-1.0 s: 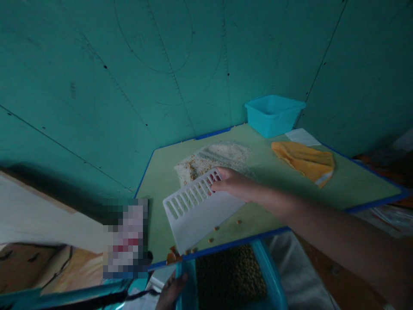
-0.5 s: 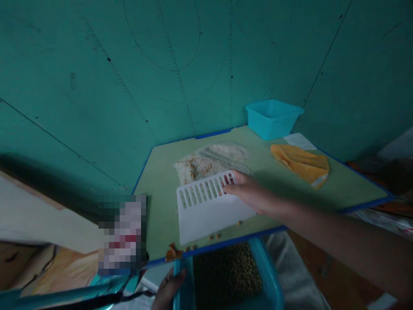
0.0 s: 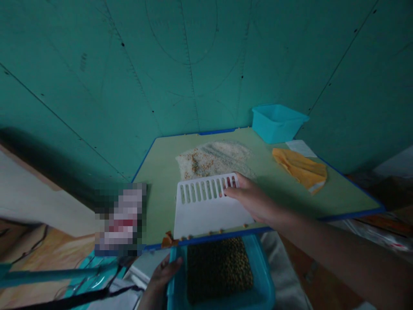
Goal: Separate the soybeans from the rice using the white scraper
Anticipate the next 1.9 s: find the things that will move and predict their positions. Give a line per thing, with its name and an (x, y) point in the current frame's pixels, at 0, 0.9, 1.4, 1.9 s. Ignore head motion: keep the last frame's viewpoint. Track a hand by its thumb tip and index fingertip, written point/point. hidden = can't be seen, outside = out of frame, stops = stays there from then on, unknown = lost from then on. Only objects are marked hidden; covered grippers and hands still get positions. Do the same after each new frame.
white slotted scraper: (210, 206) (276, 194) (293, 224) (253, 229)
blue tub of soybeans: (219, 271) (226, 260) (221, 270) (216, 274)
left hand: (183, 255)/(183, 253) (189, 247)/(182, 254) (186, 258)/(179, 258) (181, 256)/(173, 261)
right hand: (224, 192)/(223, 186) (295, 188)/(295, 181) (307, 215)/(303, 207) (270, 221)/(268, 201)

